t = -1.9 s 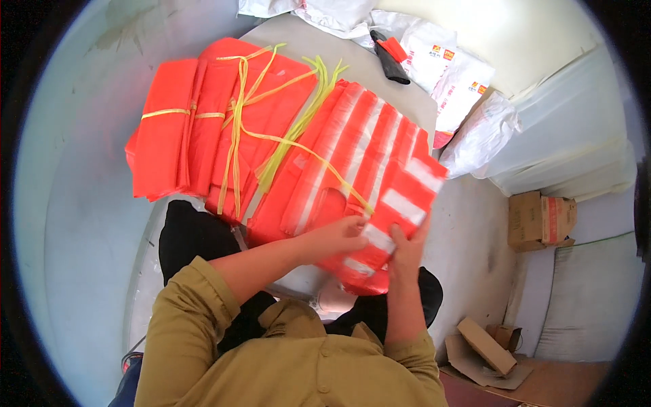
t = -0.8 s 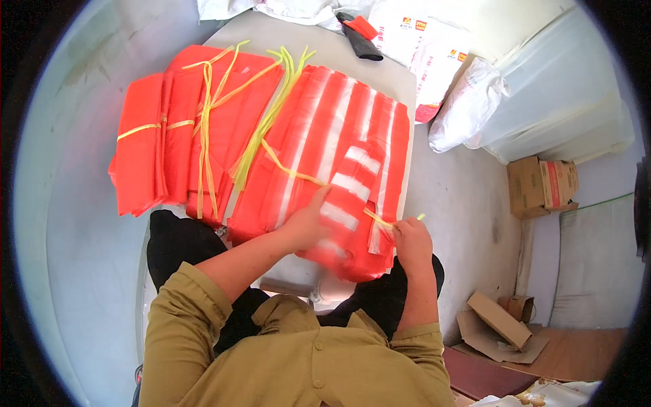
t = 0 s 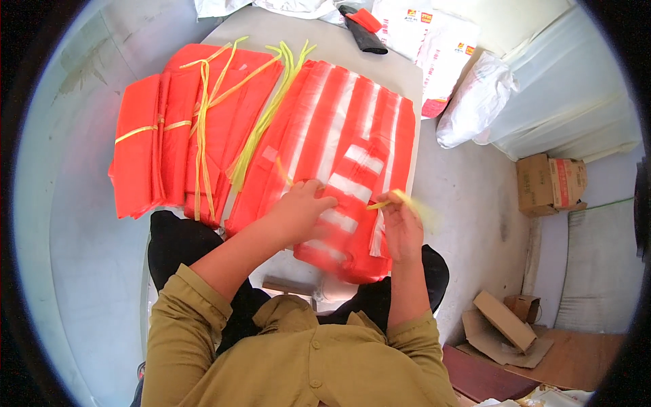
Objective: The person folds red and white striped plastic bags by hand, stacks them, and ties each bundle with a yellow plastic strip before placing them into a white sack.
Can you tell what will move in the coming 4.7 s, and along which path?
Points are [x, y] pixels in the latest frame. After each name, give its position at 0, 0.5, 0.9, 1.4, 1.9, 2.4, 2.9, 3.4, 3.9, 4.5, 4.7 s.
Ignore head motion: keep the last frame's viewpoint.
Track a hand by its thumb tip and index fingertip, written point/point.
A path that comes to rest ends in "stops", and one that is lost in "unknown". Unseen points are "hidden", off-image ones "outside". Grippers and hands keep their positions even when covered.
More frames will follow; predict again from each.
yellow plastic strip: [374, 206] [337, 176] [339, 198] [348, 192] [353, 200] [343, 197] [343, 197] [336, 192] [348, 200] [343, 198] [343, 199]
left hand: [326, 232]/[334, 203] [319, 208]/[328, 197] [332, 203]/[338, 192] [340, 195]/[336, 192] [344, 202]/[344, 197] [321, 185]/[315, 183] [317, 189]/[313, 190] [327, 190]/[318, 190] [341, 193]/[346, 184] [336, 202]/[331, 199] [336, 204]/[331, 201]
right hand: [398, 205]/[385, 197] [344, 197]/[336, 181] [332, 203]/[331, 191] [346, 207]/[350, 195] [353, 206]/[350, 201] [366, 213]/[365, 202] [366, 203]/[364, 205] [342, 196]/[344, 198] [339, 204]/[339, 200] [340, 209]/[342, 198] [342, 205]/[342, 192]

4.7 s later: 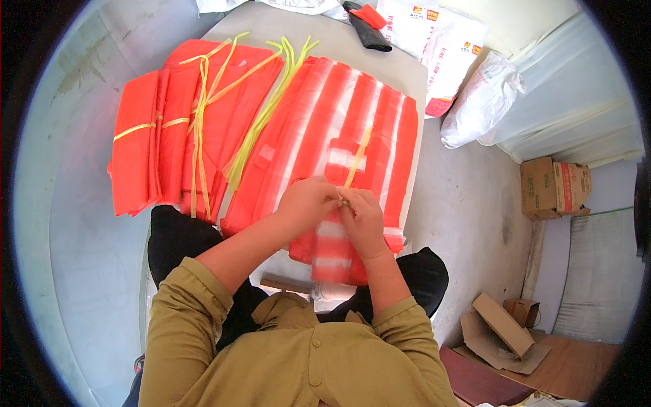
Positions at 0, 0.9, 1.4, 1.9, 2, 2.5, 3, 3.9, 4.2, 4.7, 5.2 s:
folded bundle of red and white striped bags: [338, 206] [339, 210] [338, 211] [324, 214] [329, 210] [336, 204] [338, 205] [340, 208] [341, 208] [340, 202] [337, 201]
yellow plastic strip: [343, 198] [340, 205] [340, 206] [326, 201] [330, 200] [337, 194] [339, 194] [339, 202] [341, 200] [341, 197] [325, 195]
left hand: [336, 203]/[331, 200] [327, 200]/[324, 197] [322, 224]/[327, 207] [322, 215]/[327, 205] [324, 216]/[329, 205] [327, 231]/[332, 216] [330, 229]/[335, 216] [325, 203]/[320, 202] [328, 201]/[324, 195] [330, 213]/[327, 186] [334, 250]/[345, 214]
right hand: [342, 205]/[342, 191] [345, 216]/[345, 211] [354, 220]/[363, 194] [350, 209]/[365, 188] [347, 209]/[364, 190] [356, 196]/[361, 184] [355, 199]/[349, 192] [356, 198]/[351, 191] [356, 199]/[351, 199] [360, 200]/[367, 186] [328, 207]/[334, 173]

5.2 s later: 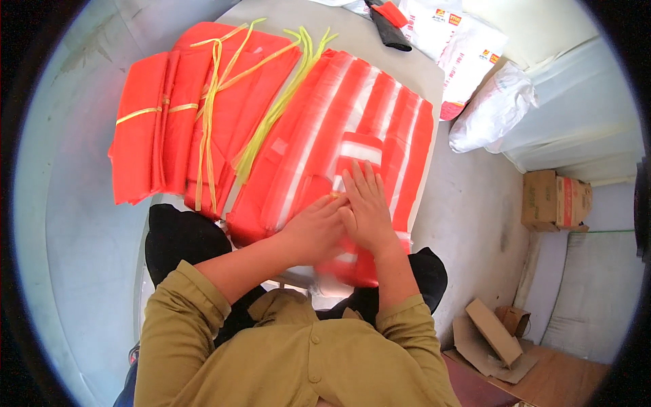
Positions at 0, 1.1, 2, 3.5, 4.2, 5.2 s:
folded bundle of red and white striped bags: [349, 201] [347, 204] [349, 206] [379, 297] [378, 307] [387, 308]
yellow plastic strip: [337, 194] [334, 195] [342, 189] [382, 292] [383, 302] [388, 305]
left hand: [342, 250]/[356, 215] [324, 252]/[337, 236] [275, 275]/[275, 269] [245, 270]/[245, 264] [246, 268]/[246, 262] [248, 274]/[247, 266]
right hand: [340, 207]/[348, 172] [330, 179]/[338, 154] [339, 214]/[362, 182] [372, 308]/[383, 295] [359, 319]/[377, 314] [354, 310]/[361, 300]

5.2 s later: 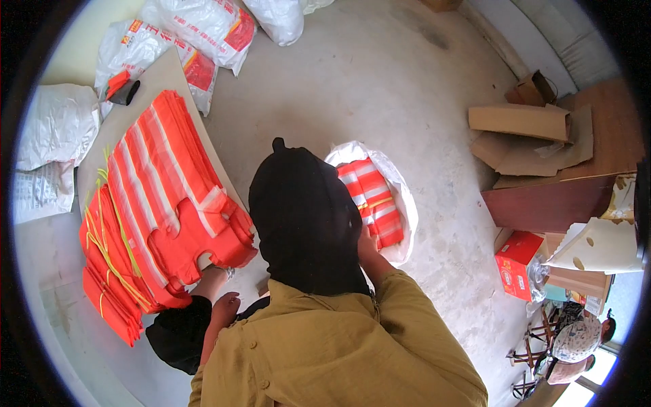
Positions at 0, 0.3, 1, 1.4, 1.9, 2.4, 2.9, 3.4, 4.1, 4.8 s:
left hand: [238, 301]/[236, 295] [238, 302]/[237, 296] [239, 301]/[238, 295] [238, 302]/[238, 297] [237, 303]/[237, 298] [242, 294]/[240, 287] [244, 287]/[242, 280] [246, 286]/[243, 278] [256, 283]/[251, 271] [259, 293]/[254, 283]
right hand: [349, 240]/[349, 225] [353, 249]/[350, 235] [351, 255]/[353, 247] [354, 222]/[354, 203] [349, 216]/[347, 201] [344, 182]/[328, 187] [296, 132]/[300, 135] [257, 131]/[254, 124] [309, 159]/[310, 140] [237, 202]/[222, 190]

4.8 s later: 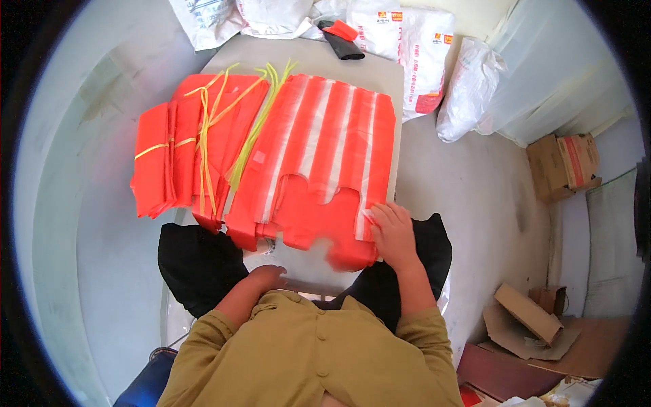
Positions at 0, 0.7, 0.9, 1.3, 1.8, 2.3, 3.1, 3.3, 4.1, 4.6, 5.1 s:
flat red and white striped plastic bag: [327, 146] [327, 147] [331, 144] [328, 144] [335, 142] [334, 136] [330, 139] [328, 140] [317, 136] [320, 129] [326, 135]
left hand: [286, 285]/[284, 274] [287, 287]/[287, 278] [287, 287]/[286, 278] [288, 288]/[286, 279] [290, 285]/[289, 276] [281, 242]/[290, 236] [270, 141]/[266, 137] [269, 151]/[262, 146] [249, 168]/[253, 165] [252, 157]/[252, 148] [253, 195]/[253, 188]
right hand: [376, 226]/[378, 210] [366, 205]/[370, 182] [340, 203]/[338, 180] [341, 200]/[335, 178] [342, 175]/[337, 177] [346, 170]/[342, 175] [341, 174]/[334, 175] [339, 174]/[333, 176] [332, 171]/[325, 174] [332, 168]/[329, 168] [332, 172]/[332, 168]

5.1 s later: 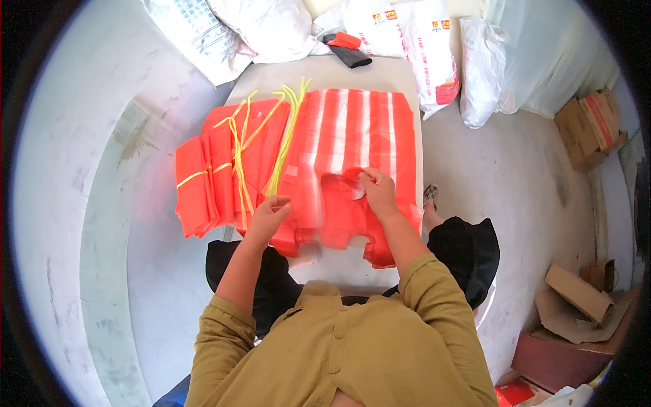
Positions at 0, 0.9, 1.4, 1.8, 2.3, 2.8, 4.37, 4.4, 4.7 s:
flat red and white striped plastic bag: [352, 142] [351, 136] [351, 153] [347, 168] [349, 168] [357, 166] stops
left hand: [291, 206]/[291, 200] [300, 155]/[297, 153] [300, 207]/[292, 188] [295, 232]/[290, 213] [299, 212]/[296, 189] [345, 202]/[340, 181] [341, 208]/[346, 198] stops
right hand: [360, 174]/[360, 171] [367, 171]/[362, 169] [356, 199]/[354, 195] [353, 228]/[350, 223] [394, 213]/[395, 203] [413, 214]/[413, 205] [422, 227]/[415, 219] [422, 223]/[416, 214] [409, 209]/[407, 196]

